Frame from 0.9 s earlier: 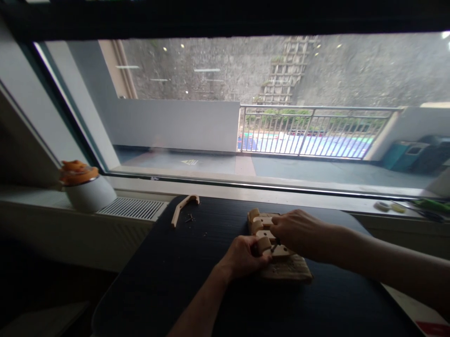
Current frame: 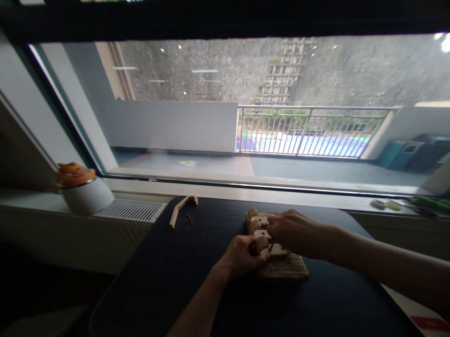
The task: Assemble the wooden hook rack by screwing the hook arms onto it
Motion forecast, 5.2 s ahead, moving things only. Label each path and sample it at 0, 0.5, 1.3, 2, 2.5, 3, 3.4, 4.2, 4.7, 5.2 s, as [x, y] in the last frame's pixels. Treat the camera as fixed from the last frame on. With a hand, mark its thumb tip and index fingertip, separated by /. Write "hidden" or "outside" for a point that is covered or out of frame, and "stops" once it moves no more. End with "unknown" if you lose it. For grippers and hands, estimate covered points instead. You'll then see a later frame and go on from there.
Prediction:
right hand: [282, 235]/[280, 242] [280, 239]/[275, 241] [282, 237]/[277, 239] [271, 235]/[270, 235] [282, 239]/[284, 243] [280, 236]/[275, 242] [277, 239]/[276, 243] [277, 234]/[279, 244] [276, 238]/[274, 236] [280, 234]/[282, 242]

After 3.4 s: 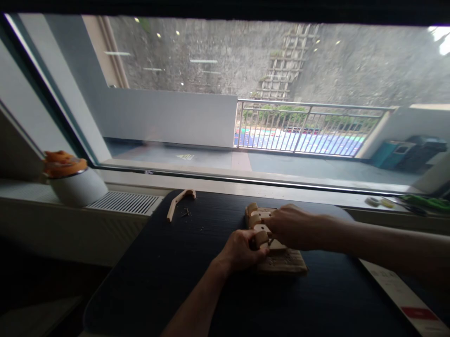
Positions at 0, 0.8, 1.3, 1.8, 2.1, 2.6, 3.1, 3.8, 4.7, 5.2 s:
black-handled screwdriver: [274, 236] [274, 235] [276, 237] [275, 233] [279, 236] [276, 238] [284, 239] [309, 231] [307, 262] [297, 251]
left hand: [267, 249]/[264, 247] [268, 250]/[263, 248] [268, 251]/[265, 245] [267, 250]/[264, 247] [268, 250]/[265, 244] [268, 250]/[263, 248] [267, 251]/[265, 245] [273, 253]/[270, 239] [270, 250]/[270, 246] [271, 250]/[271, 240]
right hand: [279, 234]/[278, 237] [279, 229]/[280, 239] [278, 233]/[276, 231] [283, 228]/[284, 237] [280, 232]/[286, 237] [278, 230]/[274, 238] [285, 236]/[294, 241] [306, 235]/[311, 245] [303, 266]/[296, 256] unknown

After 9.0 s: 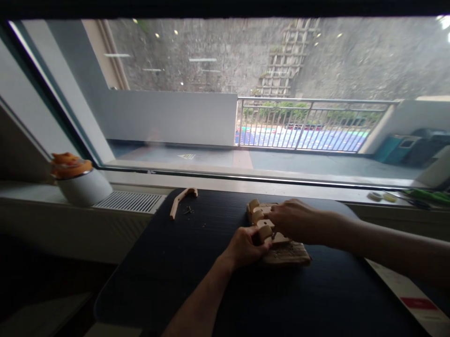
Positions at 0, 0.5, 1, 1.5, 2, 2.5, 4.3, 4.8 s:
right hand: [281, 225]/[274, 228] [290, 226]/[279, 229] [277, 222]/[279, 226] [283, 222]/[283, 233] [277, 229]/[278, 227] [279, 227]/[285, 232] unknown

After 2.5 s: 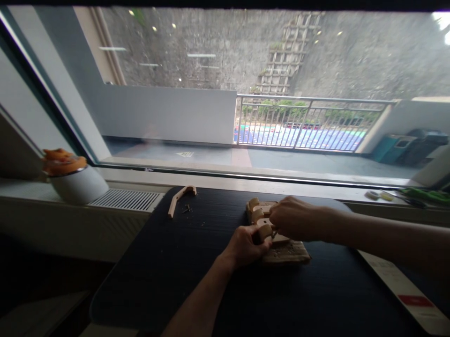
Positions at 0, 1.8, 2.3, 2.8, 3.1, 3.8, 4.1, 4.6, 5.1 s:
black-handled screwdriver: [276, 229] hidden [282, 230] [278, 228] [281, 225] [293, 232] [283, 230] [277, 222] [286, 217]

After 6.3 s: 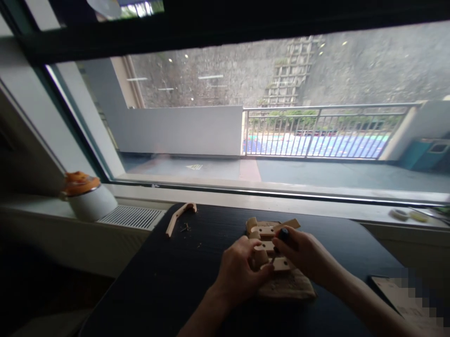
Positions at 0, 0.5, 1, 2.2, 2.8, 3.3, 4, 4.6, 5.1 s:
black-handled screwdriver: [280, 242] [282, 249] [281, 254] [278, 250] [278, 250] [280, 248] [281, 254] [282, 257] [274, 258]
wooden rack base with attached hook arms: [281, 267] [286, 268] [288, 272] [287, 271] [287, 270] [287, 270] [288, 273] [281, 267] [281, 268]
left hand: [271, 269]/[265, 246] [281, 254]/[282, 258] [278, 257]/[281, 264] [281, 255]/[275, 264] [278, 256]/[274, 265] [278, 258]/[281, 260] [272, 261]/[278, 259] [262, 275]/[261, 260] [262, 275]/[262, 261]
right hand: [275, 238]/[277, 243] [289, 244]/[283, 247] [277, 245]/[282, 251] [275, 239]/[280, 238] [271, 242]/[274, 239] [281, 245]/[280, 242] [276, 244]/[281, 248] [283, 256]/[289, 255] [276, 257]/[270, 252]

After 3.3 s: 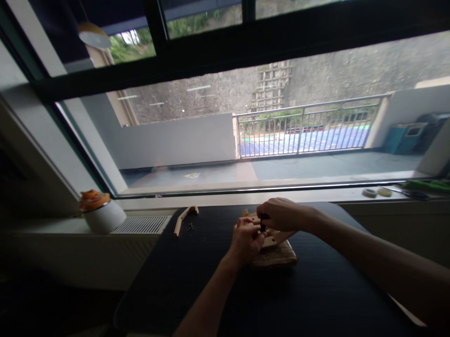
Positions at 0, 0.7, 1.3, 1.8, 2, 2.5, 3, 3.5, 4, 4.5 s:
black-handled screwdriver: [264, 225] [264, 229] [266, 233] [260, 233] [260, 234] [261, 234] [262, 235] [262, 236] [296, 252] [287, 247]
wooden rack base with attached hook arms: [271, 242] [272, 243] [268, 242] [268, 243] [267, 243] [268, 243] [268, 244] [268, 244] [267, 240] [264, 237]
left hand: [264, 235]/[267, 236] [260, 237]/[264, 234] [254, 251]/[254, 240] [254, 250]/[254, 241] [254, 251]/[254, 241] [254, 251]/[254, 240] [254, 250]/[253, 239] [254, 251]/[253, 239] [254, 252]/[253, 240] [253, 251]/[251, 236]
right hand: [263, 222]/[264, 221] [259, 222]/[264, 225] [267, 231]/[272, 231] [261, 232]/[258, 230] [258, 231]/[263, 226] [260, 231]/[265, 229] [265, 232]/[267, 232] [264, 228]/[267, 230] [289, 253]/[295, 254] [280, 248]/[279, 240]

